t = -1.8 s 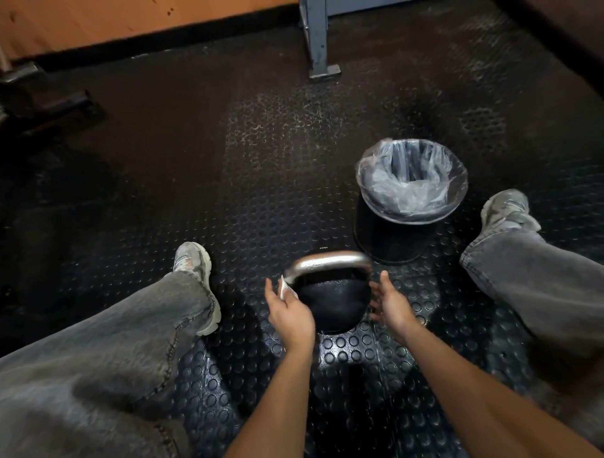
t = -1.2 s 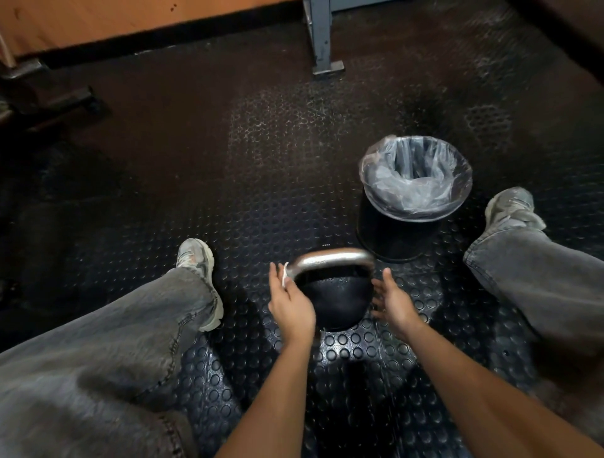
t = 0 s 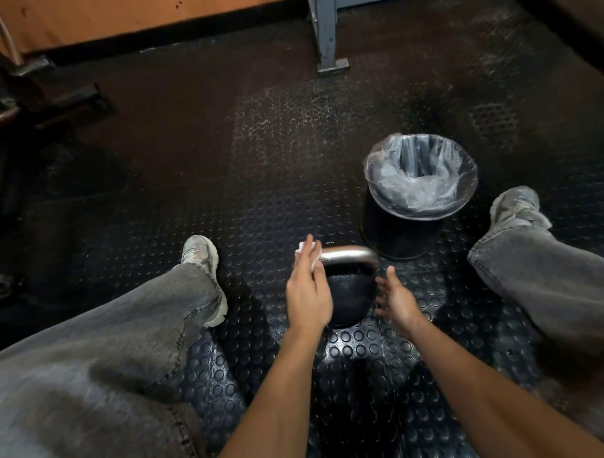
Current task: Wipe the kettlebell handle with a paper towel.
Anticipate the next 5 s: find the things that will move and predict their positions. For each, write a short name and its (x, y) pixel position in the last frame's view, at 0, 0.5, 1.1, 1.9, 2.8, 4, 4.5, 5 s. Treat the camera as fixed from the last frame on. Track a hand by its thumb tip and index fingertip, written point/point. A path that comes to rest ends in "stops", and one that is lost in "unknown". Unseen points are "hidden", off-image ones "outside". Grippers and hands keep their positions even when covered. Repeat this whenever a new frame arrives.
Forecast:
folded white paper towel: (306, 251) (318, 244) (322, 251) (314, 245) (300, 257) (317, 244) (320, 243) (324, 243)
left hand: (315, 260)/(307, 235) (333, 255)/(325, 229) (336, 264)/(327, 235) (333, 254)/(328, 231) (311, 258)/(301, 239) (338, 247)/(332, 223) (329, 244)/(319, 221) (345, 254)/(346, 240)

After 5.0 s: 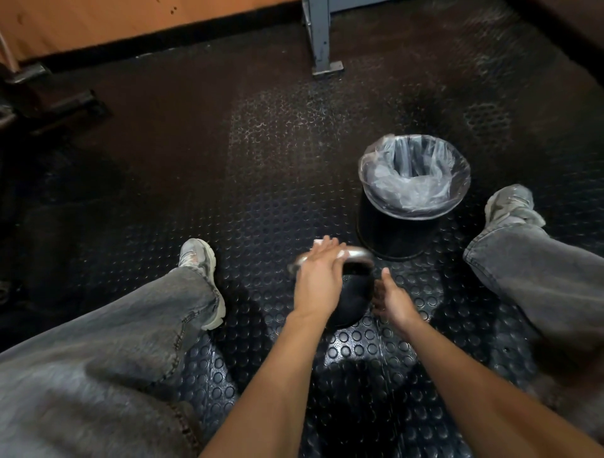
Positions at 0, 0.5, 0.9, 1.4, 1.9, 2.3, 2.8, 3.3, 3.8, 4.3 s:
folded white paper towel: (319, 244) (315, 244) (306, 251) (299, 252) (300, 252) (299, 258) (296, 261) (316, 256) (318, 254) (341, 251)
left hand: (340, 255)/(341, 241) (340, 250)/(338, 237) (313, 251)/(300, 231) (300, 252)/(287, 236) (300, 251)/(292, 238) (312, 264)/(301, 246) (308, 265)/(296, 246) (332, 269)/(326, 243) (335, 268)/(330, 243) (356, 264)/(356, 244)

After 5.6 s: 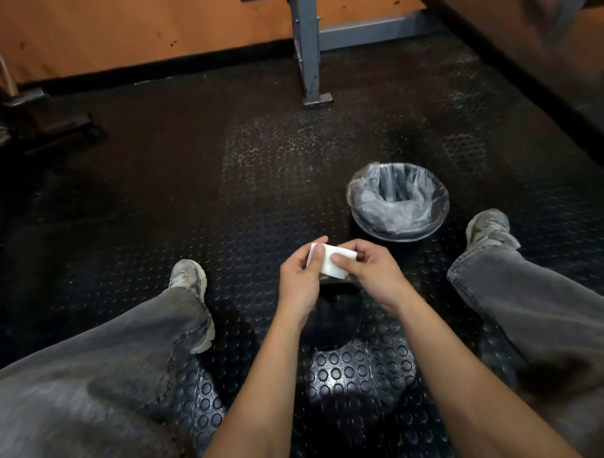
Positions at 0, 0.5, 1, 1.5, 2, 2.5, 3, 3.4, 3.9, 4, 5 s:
folded white paper towel: (332, 261) (378, 287) (354, 289) (355, 287) (353, 290) (353, 284) (345, 286) (352, 297) (349, 301) (351, 295) (355, 296)
left hand: (322, 245)/(330, 239) (255, 284)/(265, 286) (266, 303)/(288, 310) (262, 299)/(285, 307) stops
right hand: (331, 259)/(334, 254) (379, 284)/(380, 284) (356, 281)/(356, 280) (357, 281)/(356, 281) (354, 285)/(355, 284) (350, 282)/(352, 279) (344, 285)/(344, 282) (359, 294)/(358, 292) (354, 295)/(353, 295) (359, 291)/(359, 291) (361, 293)/(362, 291)

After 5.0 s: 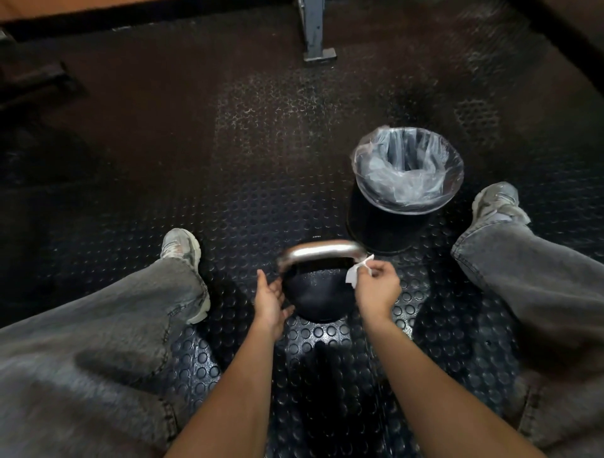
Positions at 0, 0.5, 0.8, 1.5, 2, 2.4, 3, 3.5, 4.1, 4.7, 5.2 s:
folded white paper towel: (358, 270) (357, 271) (344, 260) (356, 269) (356, 270) (342, 264) (346, 267) (341, 264) (352, 267) (359, 266) (354, 271)
right hand: (364, 267)/(366, 265) (364, 268)/(364, 265) (338, 262)/(337, 258) (363, 266)/(361, 266) (363, 266)/(362, 265) (338, 267)/(334, 264) (345, 266)/(343, 264) (337, 267)/(334, 263) (356, 266)/(354, 265) (366, 264)/(365, 262) (360, 268)/(360, 266)

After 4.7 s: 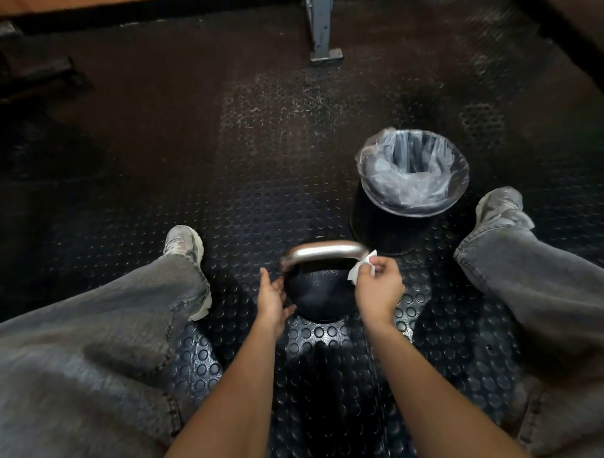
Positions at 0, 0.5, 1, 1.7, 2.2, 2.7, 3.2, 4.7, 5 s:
folded white paper towel: (361, 267) (356, 272) (359, 272) (365, 258) (367, 265) (365, 267) (361, 269) (350, 271) (344, 251)
right hand: (369, 265)/(368, 263) (363, 269)/(363, 267) (366, 267)/(365, 264) (365, 256)/(365, 253) (372, 263)/(373, 260) (369, 266)/(370, 264) (367, 267)/(366, 264) (356, 270)/(355, 267) (338, 259)/(336, 252)

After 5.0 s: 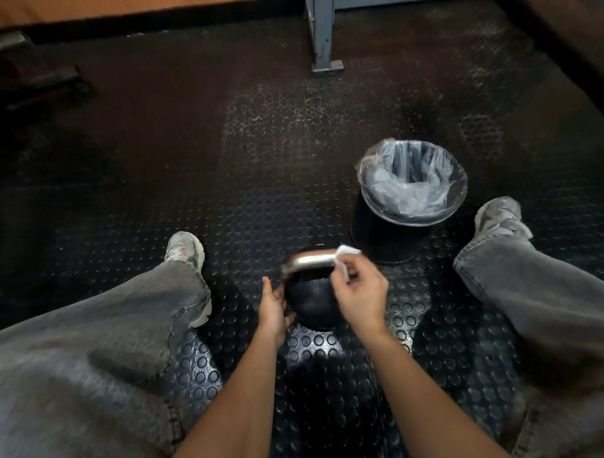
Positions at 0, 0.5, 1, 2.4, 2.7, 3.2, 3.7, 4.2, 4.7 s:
folded white paper towel: (344, 260) (344, 269) (343, 270) (289, 292) (297, 278) (301, 276) (305, 272) stops
left hand: (267, 277)/(291, 282) (267, 277)/(289, 283) (268, 276)/(292, 280) (291, 292)/(288, 290) (303, 277)/(302, 274) (309, 275)/(311, 271) (311, 268)/(311, 268) (311, 271)/(313, 268) (309, 266)/(311, 263)
right hand: (338, 267)/(336, 261) (347, 269)/(344, 267) (347, 270)/(345, 267) (381, 258)/(363, 269) (378, 256)/(362, 267) (378, 259)/(364, 265) stops

